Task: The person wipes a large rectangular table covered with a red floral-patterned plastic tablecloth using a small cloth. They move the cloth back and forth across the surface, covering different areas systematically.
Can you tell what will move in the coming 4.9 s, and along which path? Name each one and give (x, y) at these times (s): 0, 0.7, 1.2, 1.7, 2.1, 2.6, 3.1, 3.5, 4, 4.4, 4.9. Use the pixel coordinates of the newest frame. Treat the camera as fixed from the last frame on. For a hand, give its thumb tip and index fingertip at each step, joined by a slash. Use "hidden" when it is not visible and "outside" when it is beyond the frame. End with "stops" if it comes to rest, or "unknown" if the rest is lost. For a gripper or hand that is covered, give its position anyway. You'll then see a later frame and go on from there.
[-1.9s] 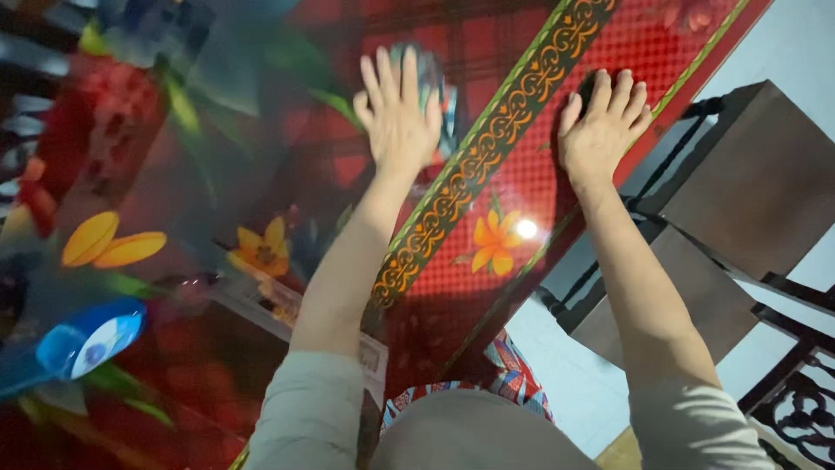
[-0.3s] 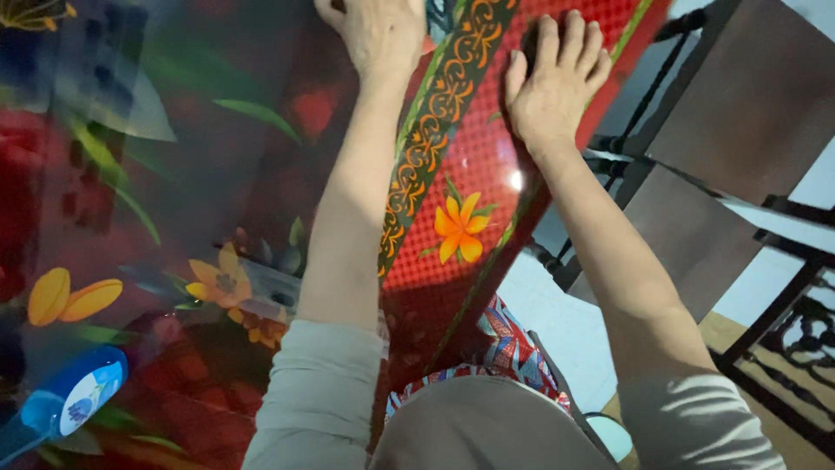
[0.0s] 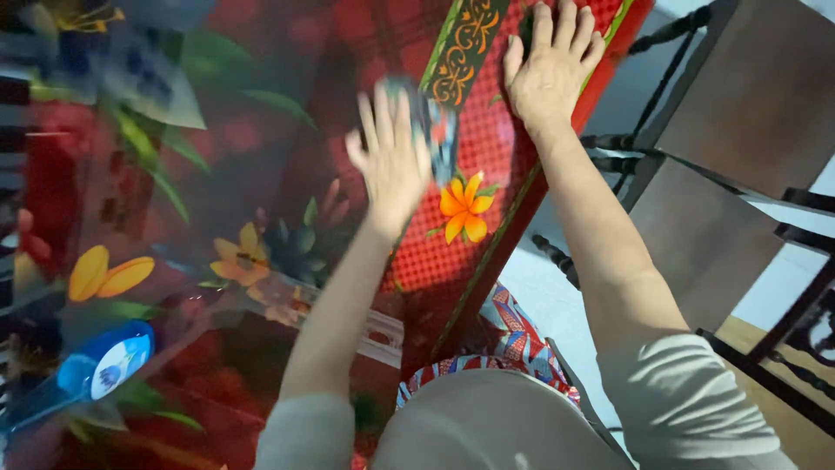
small multicolored cleaning cloth: (417, 131) (469, 112) (471, 87) (447, 281) (519, 141) (411, 246) (403, 160) (432, 14) (354, 233) (371, 175) (410, 36)
left hand: (421, 138)/(402, 96) (475, 121)/(457, 72) (476, 100)/(459, 52) (454, 294)/(444, 260) (520, 138)/(519, 83) (411, 254)/(395, 217) (405, 165)/(378, 120) (423, 13)/outside (360, 244)/(330, 209) (372, 183)/(340, 144) (410, 42)/outside
right hand: (514, 40)/(542, 6) (513, 54)/(540, 18) (522, 54)/(549, 19) (523, 52)/(550, 16) (533, 51)/(560, 22) (546, 42)/(575, 12) (551, 43)/(579, 12) (543, 53)/(570, 27) (553, 34)/(581, 9) (548, 41)/(575, 9) (551, 60)/(578, 33)

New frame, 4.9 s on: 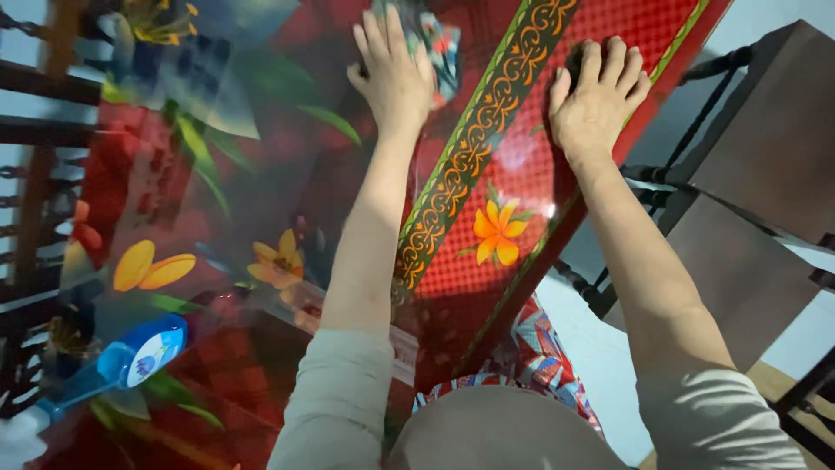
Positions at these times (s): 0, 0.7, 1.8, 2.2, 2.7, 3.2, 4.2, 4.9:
small multicolored cleaning cloth: (420, 50) (474, 280) (544, 291) (593, 234) (619, 153) (517, 250) (592, 103) (521, 272)
left hand: (420, 55)/(392, 15) (490, 305)/(483, 272) (563, 318)/(552, 278) (609, 255)/(603, 210) (643, 166)/(633, 125) (534, 274)/(517, 240) (607, 119)/(596, 79) (539, 287)/(526, 254)
right hand: (560, 75)/(587, 48) (495, 259)/(504, 233) (539, 297)/(546, 267) (597, 232)/(602, 198) (628, 133)/(630, 105) (513, 263)/(517, 230) (596, 89)/(599, 55) (525, 288)/(517, 263)

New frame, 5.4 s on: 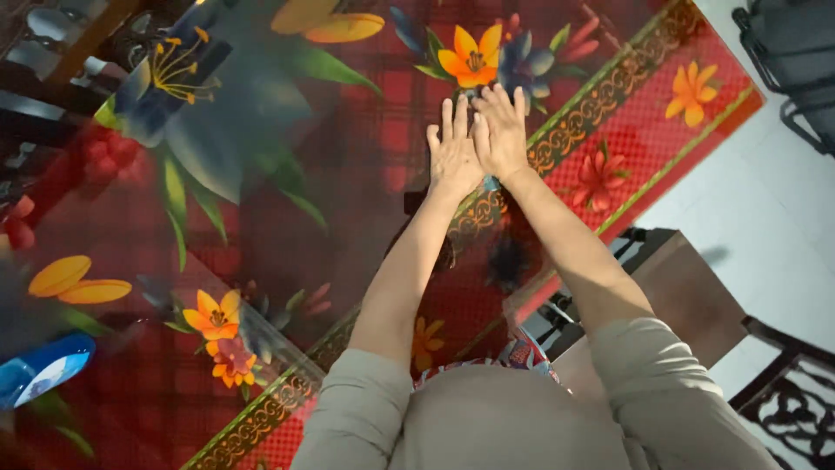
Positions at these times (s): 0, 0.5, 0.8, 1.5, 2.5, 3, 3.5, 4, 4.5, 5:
small multicolored cleaning cloth: (475, 133) (405, 255) (411, 265) (434, 148) (426, 59) (345, 211) (447, 55) (345, 95) (364, 105) outside
left hand: (488, 142)/(481, 113) (429, 273)/(410, 253) (445, 280)/(419, 255) (445, 171)/(435, 149) (273, 241)/(243, 232) (279, 238)/(244, 230) (270, 237)/(236, 228) (275, 238)/(243, 231) (266, 246)/(238, 237) (257, 249)/(228, 243)
right hand: (481, 118)/(473, 101) (406, 273)/(398, 251) (420, 278)/(402, 257) (433, 153)/(424, 128) (426, 40)/(420, 38) (312, 239)/(304, 189) (445, 80)/(437, 52) (333, 121)/(327, 74) (371, 144)/(352, 99) outside

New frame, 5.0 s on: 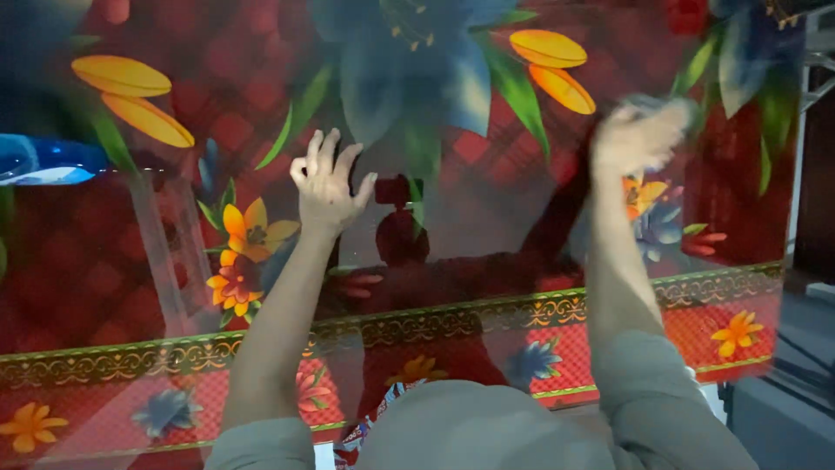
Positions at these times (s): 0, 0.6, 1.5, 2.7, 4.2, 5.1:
small multicolored cleaning cloth: (650, 125) (443, 117) (434, 49) (556, 12) outside (768, 29)
left hand: (374, 172)/(357, 146) (347, 181)/(341, 158) (360, 180)/(346, 158) (363, 179)/(352, 154) (383, 177)/(372, 152) (383, 174)/(373, 151)
right hand: (630, 110)/(679, 105) (418, 158)/(429, 111) (395, 64)/(424, 20) (523, 25)/outside outside (740, 51)/(795, 20)

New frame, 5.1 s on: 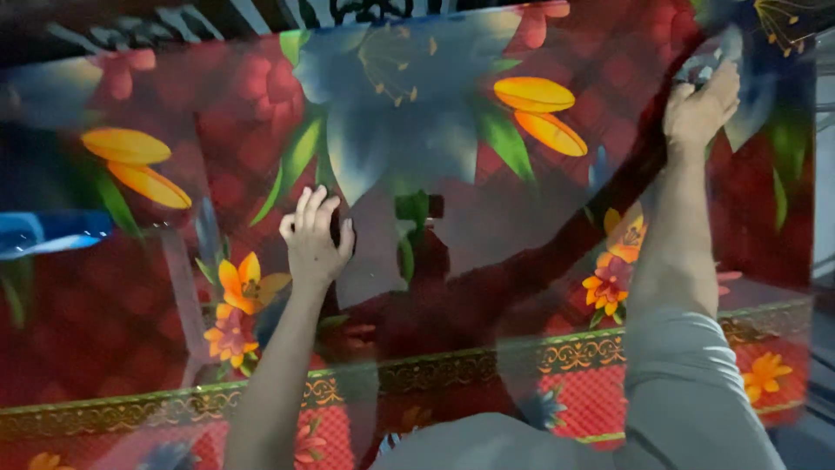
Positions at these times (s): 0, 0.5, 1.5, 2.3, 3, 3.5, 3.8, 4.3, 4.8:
small multicolored cleaning cloth: (706, 65) (426, 118) (643, 160) (543, 213) (538, 206) (559, 245) (629, 238) (498, 311) (598, 268)
left hand: (347, 221)/(337, 200) (358, 229)/(348, 210) (362, 223)/(353, 202) (360, 216)/(353, 197) (361, 207)/(353, 188) (577, 288)/(593, 268) (636, 279)/(654, 245) (504, 354)/(507, 310) (597, 293)/(611, 257)
right hand: (684, 86)/(729, 56) (427, 132)/(419, 116) (618, 172)/(660, 156) (533, 238)/(544, 211) (522, 232)/(541, 203) (540, 273)/(556, 255) (607, 259)/(636, 243) (509, 342)/(522, 317) (656, 371)/(684, 372)

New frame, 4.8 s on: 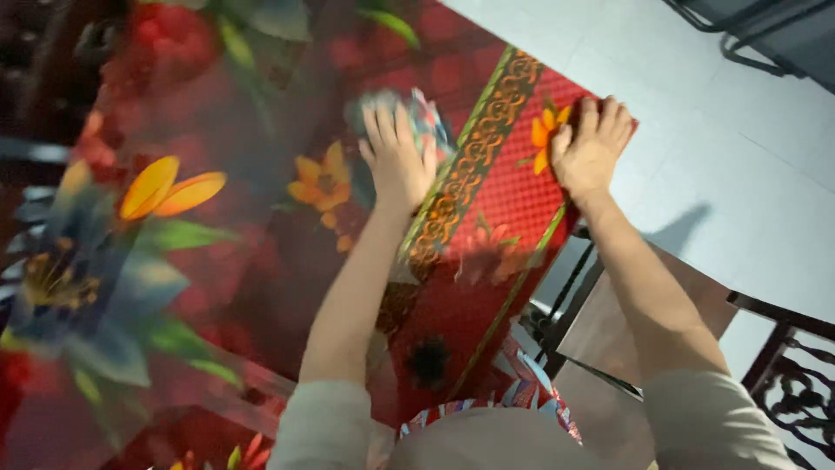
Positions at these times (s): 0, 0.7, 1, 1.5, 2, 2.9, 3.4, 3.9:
small multicolored cleaning cloth: (404, 127) (424, 178) (406, 266) (474, 78) (489, 120) (528, 133) (541, 167) (475, 348)
left hand: (433, 143)/(399, 107) (435, 203)/(421, 167) (419, 288)/(406, 254) (487, 100)/(477, 60) (497, 151)/(496, 114) (538, 162)/(538, 121) (545, 196)/(551, 162) (476, 373)/(482, 342)
right hand: (564, 127)/(587, 98) (558, 140)/(582, 120) (556, 147)/(579, 129) (551, 157)/(574, 135) (571, 143)/(596, 124) (588, 158)/(597, 141) (610, 156)/(611, 146) (667, 170)/(669, 155)

